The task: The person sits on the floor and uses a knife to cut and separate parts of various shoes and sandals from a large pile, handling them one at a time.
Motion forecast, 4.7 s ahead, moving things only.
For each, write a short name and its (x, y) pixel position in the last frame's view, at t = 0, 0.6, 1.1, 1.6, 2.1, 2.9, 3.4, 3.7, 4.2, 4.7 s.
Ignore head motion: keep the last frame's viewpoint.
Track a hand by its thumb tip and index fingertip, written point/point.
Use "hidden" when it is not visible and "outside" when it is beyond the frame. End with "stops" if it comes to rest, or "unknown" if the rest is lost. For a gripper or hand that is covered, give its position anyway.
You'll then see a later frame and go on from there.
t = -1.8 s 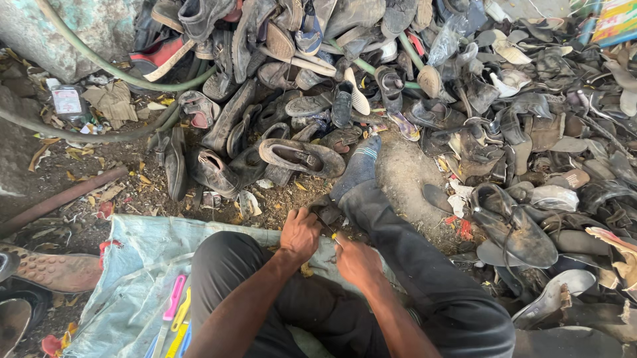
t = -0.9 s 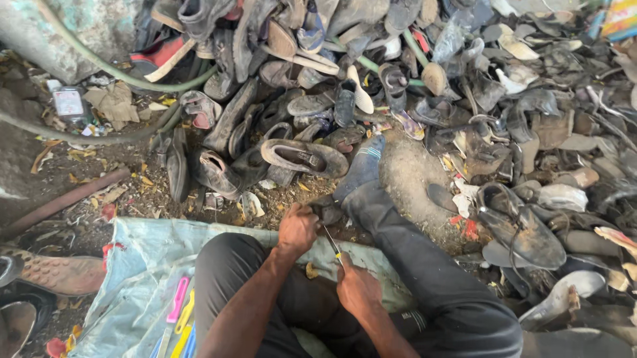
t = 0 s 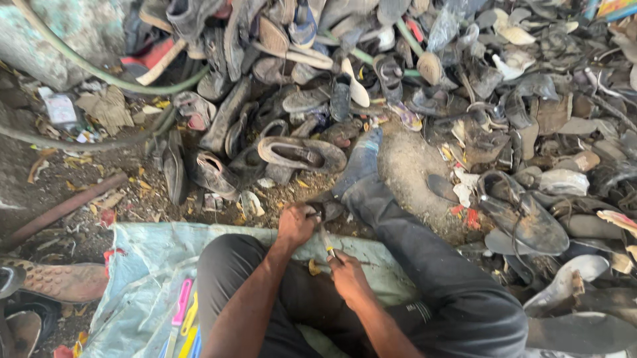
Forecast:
knife with yellow and black handle: (329, 250) (326, 250) (349, 239) (353, 239) (350, 240) (344, 246) (338, 250) (338, 247) (350, 265) (350, 252)
dark worn shoe: (326, 210) (336, 224) (333, 213) (339, 216) (341, 215) (345, 220) (345, 217) (346, 218) (333, 218) (329, 214)
left hand: (318, 220)/(314, 214) (321, 227)/(319, 224) (334, 229)/(329, 222) (347, 228)/(342, 225) (350, 226)/(346, 221) (350, 215)/(351, 215) (341, 204)/(336, 204) (344, 207)/(343, 205) (331, 227)/(334, 218) (329, 228)/(337, 207)
right hand: (328, 255)/(323, 254) (326, 262)/(320, 257) (353, 250)/(354, 246) (354, 247)/(356, 246) (350, 248)/(351, 248) (337, 258)/(341, 257) (330, 263)/(343, 257) (331, 259)/(336, 255) (347, 276)/(345, 277) (349, 263)/(348, 253)

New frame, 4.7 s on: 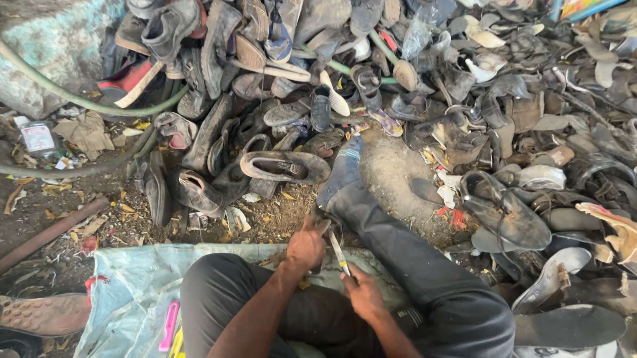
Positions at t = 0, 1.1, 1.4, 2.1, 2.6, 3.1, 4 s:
knife with yellow and black handle: (342, 264) (347, 266) (348, 265) (348, 262) (341, 254) (337, 261) (320, 268)
dark worn shoe: (318, 227) hidden hidden (319, 224) (315, 223) (311, 223) (304, 224)
pale gray insole: hidden (336, 193) (545, 224) (490, 249) stops
left hand: (320, 241)/(326, 220) (338, 222)/(348, 211) (366, 227)/(384, 214) (328, 226)/(321, 230) (325, 222)/(321, 222) (321, 217)/(321, 224) (304, 215)/(306, 221)
right hand: (342, 275)/(341, 265) (345, 275)/(345, 267) (349, 279)/(350, 272) (348, 273)/(348, 263) (340, 263)/(342, 256) (336, 269)/(338, 257) (318, 279)/(320, 273)

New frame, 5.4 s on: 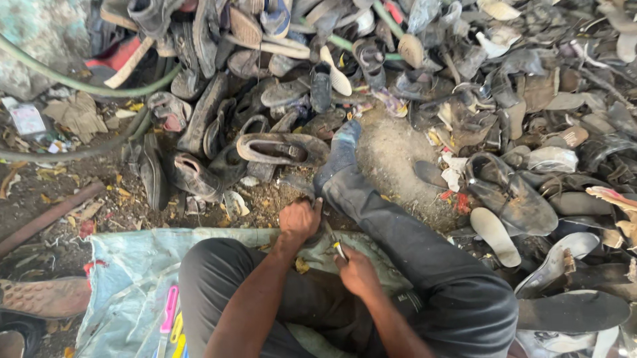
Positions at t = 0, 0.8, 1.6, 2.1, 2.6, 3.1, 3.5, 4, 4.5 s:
knife with yellow and black handle: (336, 245) (329, 244) (325, 265) (322, 250) (326, 220) (325, 225) (319, 217) (323, 230) (317, 235)
dark worn shoe: (309, 213) (313, 213) (318, 222) (318, 217) (308, 218) (308, 219) (306, 219) (305, 223) (298, 231)
left hand: (322, 200)/(309, 213) (317, 199)/(306, 213) (311, 210)/(311, 199) (304, 200)/(308, 207) (307, 208)/(302, 215) (303, 212)/(293, 217) (302, 214)/(289, 217) (300, 213)/(287, 215) (294, 225)/(285, 222)
right hand: (335, 258)/(337, 251) (329, 255)/(331, 263) (320, 278)/(325, 272) (315, 259)/(320, 252) (330, 231)/(331, 217) (329, 235)/(326, 226) (325, 229)/(321, 216) (328, 240)/(329, 240) (327, 250)/(329, 248)

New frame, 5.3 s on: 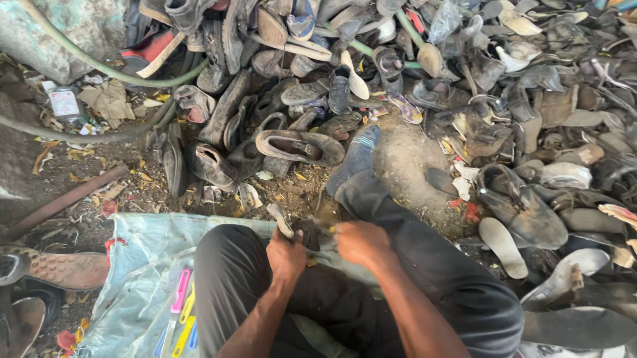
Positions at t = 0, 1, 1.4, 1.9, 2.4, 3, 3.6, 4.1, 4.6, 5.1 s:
knife with yellow and black handle: (331, 230) (377, 241) (367, 239) (346, 250) (351, 246) (344, 254) (347, 242) (330, 227) stops
dark worn shoe: (301, 231) (327, 217) (310, 220) hidden hidden hidden hidden hidden hidden hidden
dusty brown shoe with buckle: (300, 147) (300, 147) (300, 147) (300, 147) (304, 166) (301, 200) (296, 212) stops
left hand: (300, 232)/(288, 227) (342, 223)/(318, 219) (288, 234)/(292, 236) (246, 224)/(232, 204) (301, 184)/(298, 167) (303, 219)/(299, 218) (307, 221)/(300, 216) stops
right hand: (343, 241)/(343, 241) (374, 252)/(376, 244) (367, 253)/(368, 248) (349, 260)/(350, 250) (353, 256)/(353, 248) (345, 266)/(346, 256) (348, 257)/(352, 242) (337, 253)/(338, 225) (334, 248)/(334, 228) (329, 239)/(327, 235)

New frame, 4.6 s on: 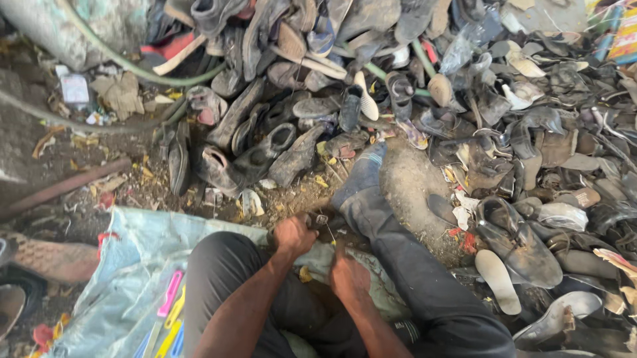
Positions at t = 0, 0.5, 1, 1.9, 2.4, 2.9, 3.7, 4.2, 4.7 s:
knife with yellow and black handle: (333, 243) (331, 246) (325, 253) (307, 274) (319, 266) (302, 268) (354, 306) (368, 312) (346, 256)
dusty brown shoe with buckle: (307, 223) (304, 224) (306, 223) (316, 222) (315, 223) (315, 218) (311, 224) (340, 225) (351, 220)
left hand: (318, 234)/(306, 226) (316, 232)/(308, 226) (316, 230)/(307, 225) (316, 221)/(301, 221) (316, 220)/(306, 218) (315, 220)/(308, 214) (309, 240)/(307, 236) (350, 245)/(348, 238) (352, 240)/(343, 233)
right hand: (337, 265)/(340, 245) (333, 256)/(331, 251) (325, 258)/(322, 263) (306, 276)/(305, 278) (311, 275)/(307, 271) (301, 277)/(302, 271) (349, 321)/(348, 307) (366, 328)/(367, 315) (345, 266)/(345, 265)

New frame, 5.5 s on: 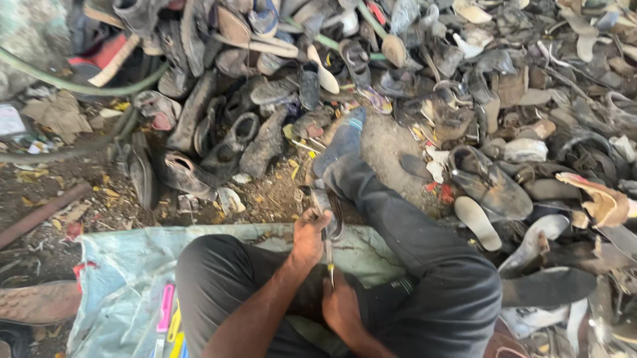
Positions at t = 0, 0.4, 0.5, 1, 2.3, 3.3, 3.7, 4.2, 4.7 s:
knife with yellow and black handle: (330, 266) (334, 264) (337, 255) (338, 256) (335, 226) (329, 231) (323, 233) (322, 242) (320, 251)
dusty brown shoe with buckle: (326, 209) (334, 211) (335, 214) (337, 211) (282, 202) stops
left hand: (329, 216)/(326, 215) (327, 212)/(328, 213) (327, 212)/(329, 213) (330, 210)/(332, 207) (331, 209)/(328, 200) (325, 205)/(322, 201) (324, 203)/(321, 200) (319, 199)/(318, 197) (315, 209)/(312, 204)
right hand: (329, 279)/(334, 269) (329, 272)/(329, 269) (331, 263)/(328, 260) (330, 266)/(326, 267) (337, 239)/(337, 236) (330, 242)/(330, 241) (322, 247)/(324, 245) (319, 248)/(320, 249) (318, 259)/(322, 252)

